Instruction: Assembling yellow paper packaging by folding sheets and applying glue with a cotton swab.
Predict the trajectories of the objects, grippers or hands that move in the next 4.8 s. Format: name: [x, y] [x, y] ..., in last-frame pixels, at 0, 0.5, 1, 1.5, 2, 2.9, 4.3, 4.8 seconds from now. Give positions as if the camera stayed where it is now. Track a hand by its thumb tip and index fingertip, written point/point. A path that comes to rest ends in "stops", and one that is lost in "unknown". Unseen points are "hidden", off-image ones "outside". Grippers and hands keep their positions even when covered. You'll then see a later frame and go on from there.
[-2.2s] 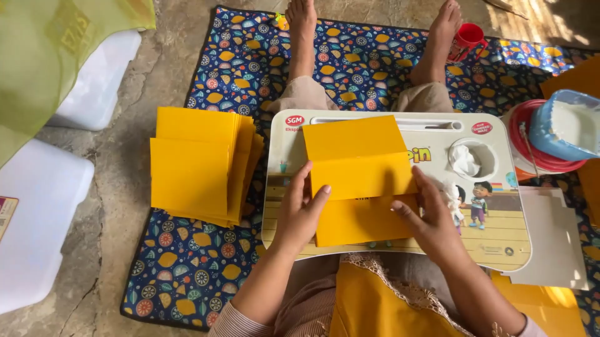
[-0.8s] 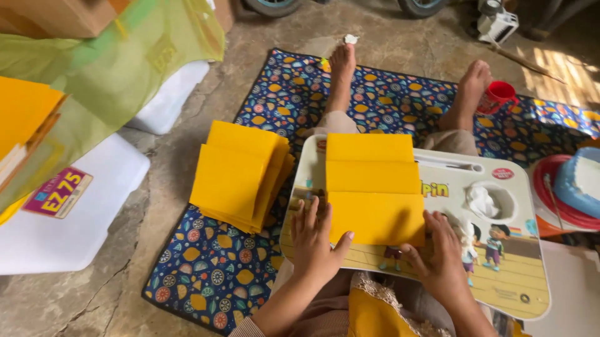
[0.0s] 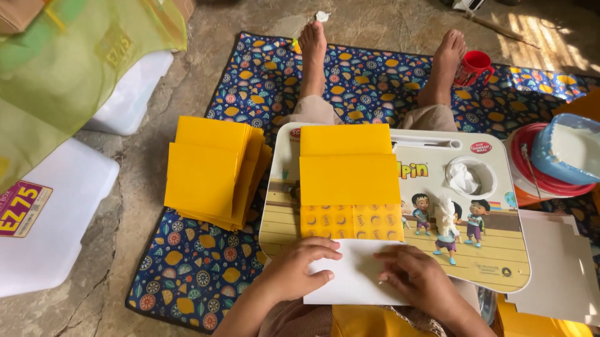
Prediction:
yellow paper packaging sheet with white inside and four flaps: [352, 200] [354, 200] [349, 196] [348, 190] [343, 192] [368, 181] [368, 186] [367, 189]
grey cardboard insert: [558, 267] [558, 267] [558, 267] [558, 267] [558, 267] [558, 267] [561, 245] [541, 258]
left hand: [329, 274]/[336, 259] [347, 244]/[354, 187] [357, 178]/[334, 145] [282, 180]/[285, 129] [335, 210]/[339, 194] [408, 214]/[426, 186] [406, 208]/[409, 177] [347, 229]/[346, 201]
right hand: [382, 278]/[378, 261] [371, 273]/[369, 255] [370, 276]/[364, 256] [369, 270]/[363, 250] [365, 268]/[359, 249] [429, 238]/[437, 212] [556, 263]/[548, 255] [520, 282]/[522, 277]

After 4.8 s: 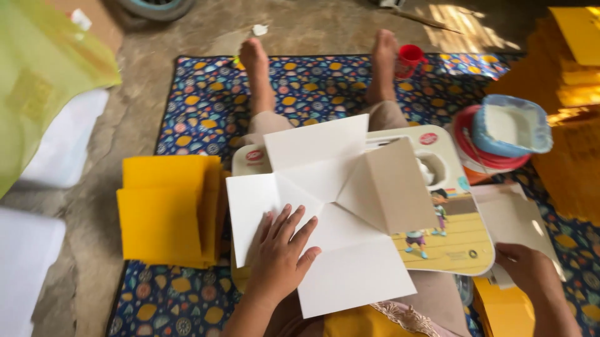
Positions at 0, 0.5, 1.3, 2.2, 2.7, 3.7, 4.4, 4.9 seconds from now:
yellow paper packaging sheet with white inside and four flaps: [333, 204] [327, 212] [320, 202] [327, 204] [326, 203] [307, 199] [315, 200] [313, 198]
grey cardboard insert: [514, 229] [450, 221] [322, 203] [329, 206] [328, 204] [308, 200] [315, 201] [314, 199]
left hand: [321, 248]/[315, 220] [288, 246]/[280, 221] [289, 238]/[280, 211] [291, 239]/[284, 207] [290, 235]/[282, 208] [255, 233]/[252, 211] [281, 239]/[273, 213] [280, 238]/[273, 210]

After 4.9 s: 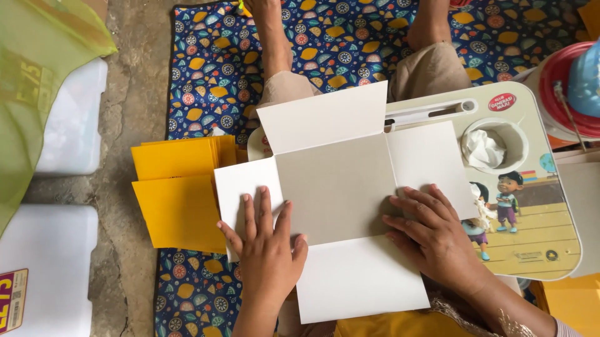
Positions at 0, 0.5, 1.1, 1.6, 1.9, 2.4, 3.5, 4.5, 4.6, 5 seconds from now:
yellow paper packaging sheet with white inside and four flaps: [337, 189] [335, 189] [337, 191] [334, 184] [332, 179] [327, 168] [329, 172] [327, 193] stops
grey cardboard insert: [337, 189] [335, 189] [337, 191] [334, 184] [332, 179] [328, 174] [329, 176] [327, 193] stops
cotton swab: [572, 117] [572, 117] [572, 117] [572, 117] [562, 93] outside [595, 86] [423, 139] [409, 141] [399, 137]
twisted white tissue: [484, 213] [484, 213] [512, 189] stops
left hand: [300, 236]/[290, 205] [379, 192]/[376, 171] [384, 194]/[381, 159] [376, 191]/[369, 161] [377, 193]/[365, 165] [376, 198]/[358, 171] [377, 195]/[360, 167] [389, 188]/[381, 157] stops
right hand: [390, 239]/[386, 221] [394, 236]/[396, 226] [517, 213]/[519, 191] [565, 127]/[577, 122] [566, 113]/[570, 106] outside outside [459, 154]/[451, 144] [441, 152]/[433, 143] [428, 151]/[420, 139]

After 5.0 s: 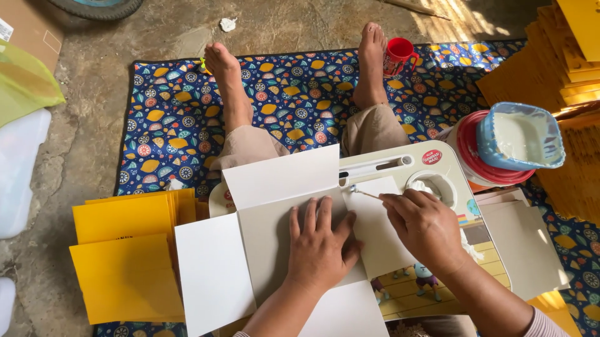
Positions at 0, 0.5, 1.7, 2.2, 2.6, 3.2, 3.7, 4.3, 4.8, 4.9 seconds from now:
cotton swab: [367, 194] [368, 194] [392, 173] [364, 197] [405, 189] [432, 232] [451, 274] [404, 287] [445, 272] [441, 267]
left hand: [359, 243]/[350, 213] [358, 243]/[350, 213] [360, 247]/[353, 216] [362, 245]/[356, 216] [365, 244]/[355, 213] stops
right hand: [394, 207]/[386, 196] [394, 207]/[386, 195] [415, 196]/[410, 190] [391, 202]/[385, 201] [432, 206]/[425, 196] [462, 247]/[456, 241] [485, 293]/[480, 285] [433, 301]/[428, 293] [480, 283]/[473, 279] [471, 279]/[467, 276]

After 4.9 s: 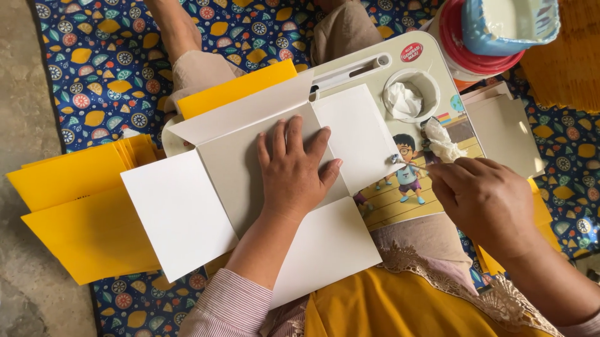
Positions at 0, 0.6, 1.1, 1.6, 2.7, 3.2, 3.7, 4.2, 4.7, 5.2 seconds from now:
cotton swab: [412, 164] [382, 96] [336, 105] [329, 101] [379, 87] [411, 160] [366, 188] [456, 150] [487, 53] [476, 75]
left hand: [337, 159]/[323, 128] [336, 160]/[322, 130] [333, 161]/[318, 130] [333, 161]/[317, 132] [334, 162]/[318, 133] [335, 160]/[319, 129] [334, 159]/[318, 127] [336, 159]/[312, 124] [317, 155]/[310, 138] [312, 171]/[311, 137]
right hand: [441, 170]/[437, 168] [410, 100]/[408, 100] [366, 108]/[358, 103] [355, 106]/[350, 101] [409, 89]/[401, 86] [445, 162]/[441, 160] [397, 198]/[390, 188] [493, 154]/[486, 146] [490, 74]/[499, 56] [464, 102]/[471, 84]

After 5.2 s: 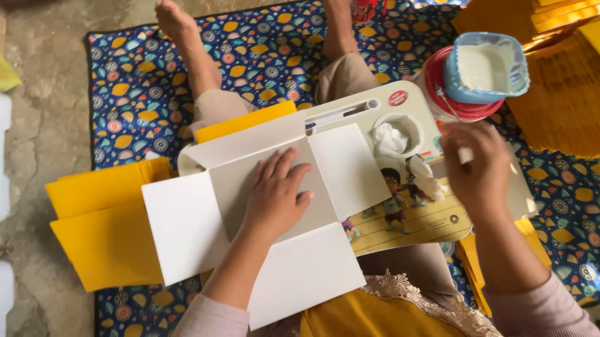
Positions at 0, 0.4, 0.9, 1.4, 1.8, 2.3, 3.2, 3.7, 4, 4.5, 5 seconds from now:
yellow paper packaging sheet with white inside and four flaps: [274, 195] [276, 194] [258, 205] [257, 208] [267, 205] [268, 201] [276, 195] [276, 196] [272, 206] [276, 200] [278, 197]
grey cardboard insert: [274, 195] [276, 194] [258, 205] [254, 210] [261, 208] [264, 209] [270, 203] [248, 194] [240, 201] [243, 192] [244, 189]
cotton swab: [451, 107] [451, 107] [451, 107] [451, 107] [451, 107] [451, 107] [451, 107] [451, 107] [451, 107] [469, 103] [500, 67]
left hand: [308, 198]/[308, 168] [310, 195]/[309, 169] [233, 178]/[237, 142] [210, 183]/[229, 144] [229, 184]/[239, 149] [242, 184]/[250, 149] [247, 178]/[255, 144] [308, 191]/[293, 159] [308, 208]/[299, 183] stops
right hand: [439, 143]/[442, 128] [374, 172]/[385, 143] [326, 178]/[297, 179] [273, 223]/[276, 168] [287, 190]/[280, 168] [271, 209]/[276, 157] [271, 227]/[272, 169] [351, 135]/[317, 131] [491, 148]/[483, 136] [481, 121]/[484, 116] [523, 74]/[519, 72]

